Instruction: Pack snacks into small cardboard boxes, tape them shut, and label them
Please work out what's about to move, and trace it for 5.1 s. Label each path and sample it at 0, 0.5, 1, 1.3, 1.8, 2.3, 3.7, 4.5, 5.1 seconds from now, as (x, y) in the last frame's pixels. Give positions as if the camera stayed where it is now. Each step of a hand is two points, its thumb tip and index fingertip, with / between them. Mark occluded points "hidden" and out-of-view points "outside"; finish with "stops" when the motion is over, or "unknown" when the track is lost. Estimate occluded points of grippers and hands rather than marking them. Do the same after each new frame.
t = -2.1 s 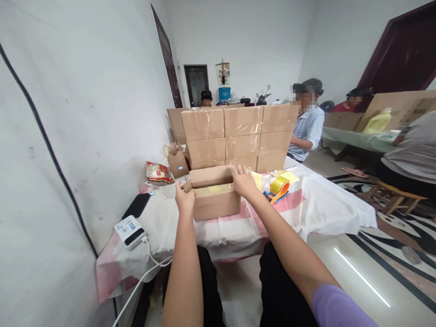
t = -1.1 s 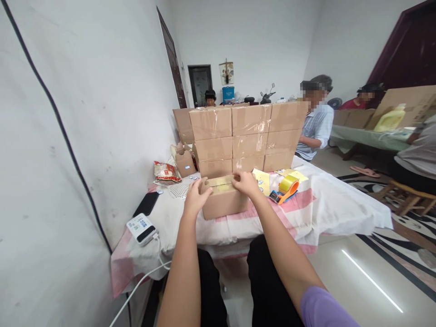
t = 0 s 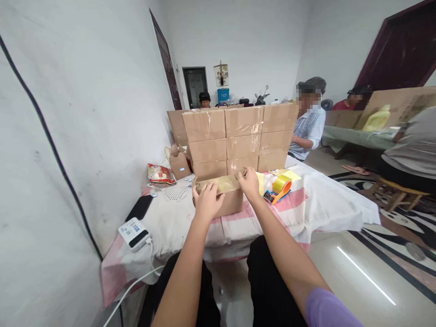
left hand: (222, 194)/(222, 190) (195, 186)/(198, 181) (227, 191)/(222, 183) (228, 189)/(222, 203) (216, 191)/(214, 188) (217, 189)/(213, 184) (202, 188)/(189, 173) (198, 190)/(200, 187) (189, 183)/(196, 183)
right hand: (239, 173)/(241, 168) (235, 180)/(234, 177) (243, 177)/(246, 170) (244, 174)/(241, 171) (240, 176)/(236, 176) (238, 178)/(233, 178) (237, 174)/(237, 164) (238, 179)/(233, 179) (237, 182)/(236, 179)

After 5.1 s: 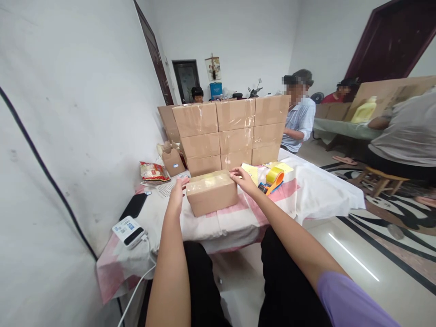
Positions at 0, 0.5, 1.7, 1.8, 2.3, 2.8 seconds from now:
orange tape dispenser with yellowish tape: (273, 180) (273, 180) (271, 182) (270, 182) (255, 182) (250, 181)
left hand: (183, 178)/(190, 178) (197, 186)/(204, 185) (216, 191)/(217, 185) (216, 191)/(217, 184) (232, 184)/(235, 179) (250, 189)/(250, 191)
right hand: (231, 175)/(230, 173) (231, 179)/(229, 171) (272, 175)/(273, 177) (269, 175)/(272, 179) (257, 171)/(254, 172) (259, 171)/(254, 178)

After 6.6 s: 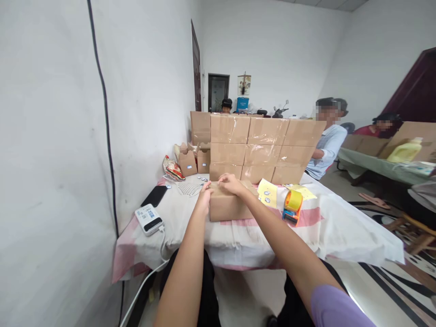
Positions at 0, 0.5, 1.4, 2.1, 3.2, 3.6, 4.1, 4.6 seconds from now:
small blue and white label: hidden hidden hidden (266, 191) (256, 200) (254, 201) (257, 205) (256, 205)
left hand: (215, 190)/(213, 182) (216, 190)/(212, 182) (214, 193)/(218, 192) (219, 191)/(223, 188) (250, 202)/(251, 200) (247, 200)/(246, 201) (250, 202)/(250, 203) (252, 203)/(251, 206)

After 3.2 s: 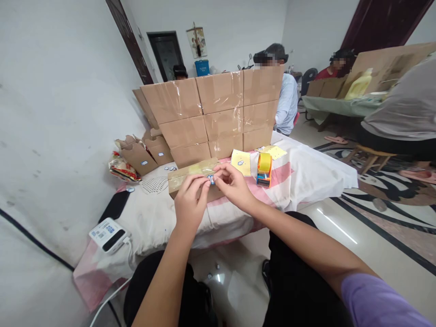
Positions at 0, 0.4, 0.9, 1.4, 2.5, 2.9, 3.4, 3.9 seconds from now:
small blue and white label: (212, 180) (211, 181) (216, 184) (214, 185) (226, 165) (233, 167) (240, 169) (246, 171)
small blue and white label: hidden hidden hidden hidden (195, 182) (198, 181) (204, 183) (210, 182)
left hand: (207, 183)/(210, 181) (206, 181)/(208, 182) (210, 183)/(212, 183) (211, 183)/(213, 187) (192, 176)/(189, 189) (198, 176)/(193, 188) (198, 183)/(200, 186) (205, 185)/(207, 186)
right hand: (213, 178)/(214, 172) (212, 179)/(213, 176) (213, 177)/(216, 176) (211, 179)/(216, 179) (228, 165)/(228, 163) (243, 172)/(243, 168) (230, 166)/(230, 168) (211, 188)/(216, 191)

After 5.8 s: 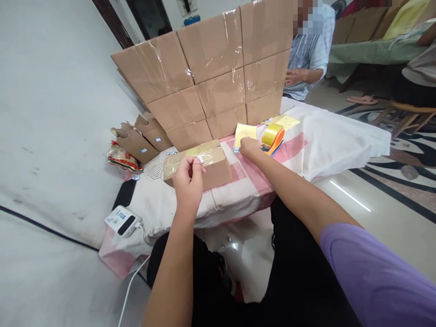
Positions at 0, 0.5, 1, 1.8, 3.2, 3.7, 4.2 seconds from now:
small blue and white label: (200, 160) (196, 161) (191, 161) (226, 146) (226, 163) (225, 164) hidden
left hand: (197, 160)/(200, 168) (193, 161)/(197, 170) (188, 159)/(192, 169) (203, 150)/(207, 153) unknown
right hand: (244, 147)/(243, 145) (241, 148)/(244, 145) (240, 129)/(236, 128) (226, 144)/(227, 151) (224, 162)/(227, 162) (226, 159)/(229, 153) (221, 171)/(215, 130)

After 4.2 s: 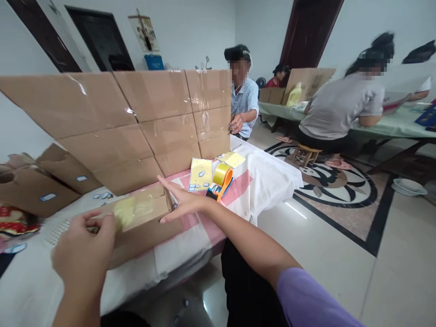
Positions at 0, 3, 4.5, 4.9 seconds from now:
small cardboard box: (136, 223) (240, 138) stops
small cardboard box with open flaps: (34, 189) outside (138, 198) (137, 197)
right hand: (159, 229)/(157, 175) outside (154, 205)/(162, 187) (154, 204)/(160, 185)

